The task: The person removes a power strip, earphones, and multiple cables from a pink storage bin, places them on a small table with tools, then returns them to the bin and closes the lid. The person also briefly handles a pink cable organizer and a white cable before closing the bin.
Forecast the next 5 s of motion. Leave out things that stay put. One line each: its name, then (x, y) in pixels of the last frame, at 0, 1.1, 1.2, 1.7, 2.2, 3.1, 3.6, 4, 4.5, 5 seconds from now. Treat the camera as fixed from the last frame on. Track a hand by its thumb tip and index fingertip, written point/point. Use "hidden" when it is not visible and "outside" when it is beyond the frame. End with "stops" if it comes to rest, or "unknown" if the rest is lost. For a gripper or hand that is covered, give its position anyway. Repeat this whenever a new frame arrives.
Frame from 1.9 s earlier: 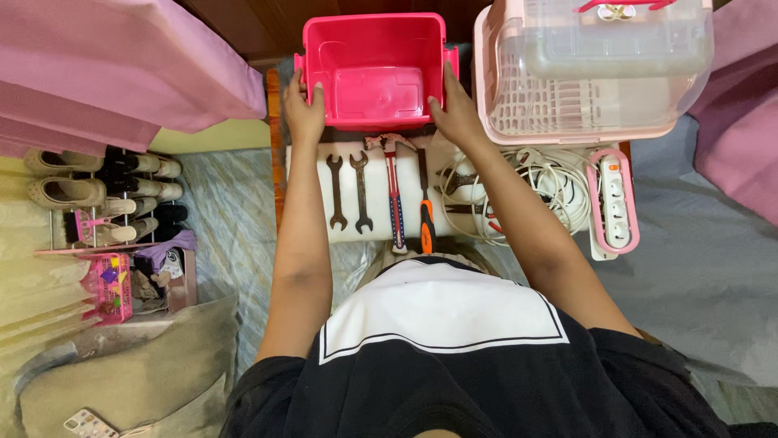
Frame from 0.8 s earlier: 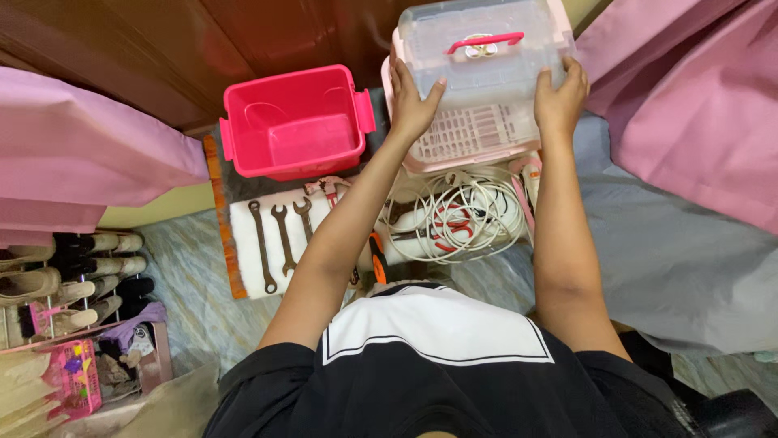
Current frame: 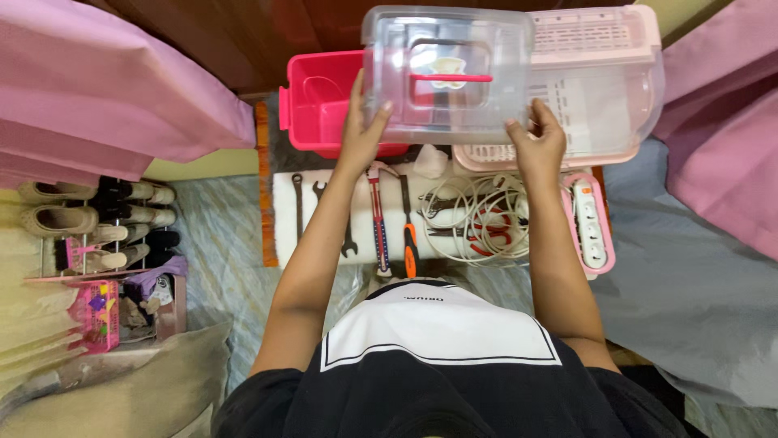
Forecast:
clear box lid with pink handle and sticker: (447, 75) (355, 95) (357, 97) (358, 101) (360, 97) (358, 98) (358, 100) (357, 98) (358, 100) (352, 97)
left hand: (390, 106)/(361, 70) (307, 120)/(289, 100) (307, 119)/(289, 98) (310, 118)/(256, 110) (416, 115)/(413, 80) (402, 114)/(398, 87) (401, 115)/(398, 90) (401, 114)/(398, 89) (357, 104)/(352, 86) (251, 114)/(289, 112)
right hand: (510, 120)/(536, 97) (411, 126)/(426, 104) (413, 126)/(431, 99) (421, 109)/(444, 96) (468, 101)/(449, 100) (424, 125)/(428, 89) (416, 128)/(428, 90) (413, 125)/(426, 90) (399, 131)/(419, 91) (332, 160)/(343, 105)

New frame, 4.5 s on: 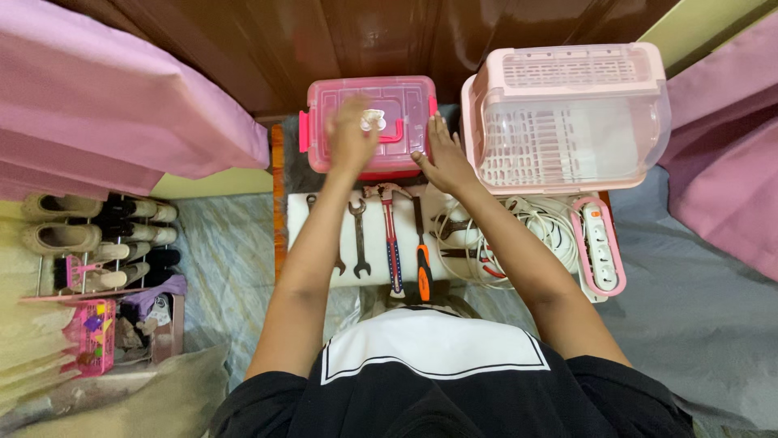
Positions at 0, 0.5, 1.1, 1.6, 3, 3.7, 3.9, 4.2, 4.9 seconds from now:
left hand: (371, 127)/(366, 110) (266, 133)/(301, 132) (320, 137)/(298, 116) (322, 141)/(305, 117) (393, 216)/(389, 205) (500, 176)/(462, 140) (499, 177)/(460, 140) (500, 175)/(460, 139) (503, 136)/(482, 116)
right hand: (412, 154)/(431, 117) (346, 179)/(359, 128) (357, 181)/(360, 130) (361, 176)/(360, 131) (482, 229)/(486, 212) (602, 162)/(640, 146) (599, 164)/(639, 146) (603, 163)/(637, 146) (707, 141)/(701, 125)

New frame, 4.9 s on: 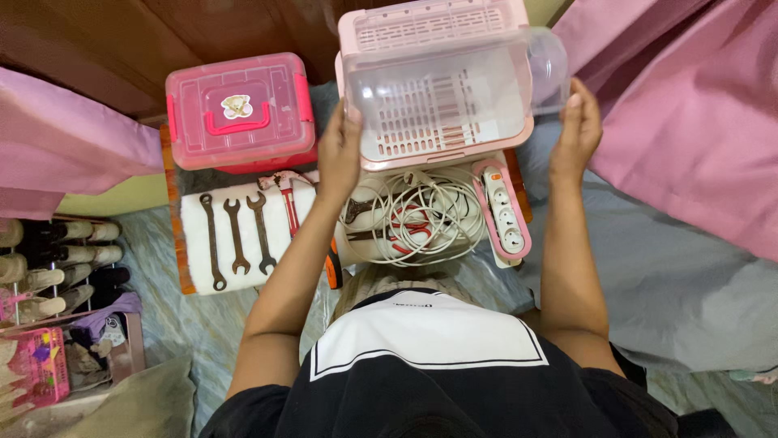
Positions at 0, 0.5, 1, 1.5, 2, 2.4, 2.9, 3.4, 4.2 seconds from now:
claw hammer with red and blue handle: (293, 219) (293, 219) (293, 219) (293, 219) (293, 219) (293, 219) (293, 219) (285, 213) (279, 210)
left hand: (357, 118)/(344, 98) (310, 18)/outside (323, 28)/(342, 34) (295, 104)/(289, 85) (293, 211)/(293, 199) (290, 230)/(291, 221) (311, 249)/(295, 238) (313, 248)/(300, 240) (297, 222)/(304, 235)

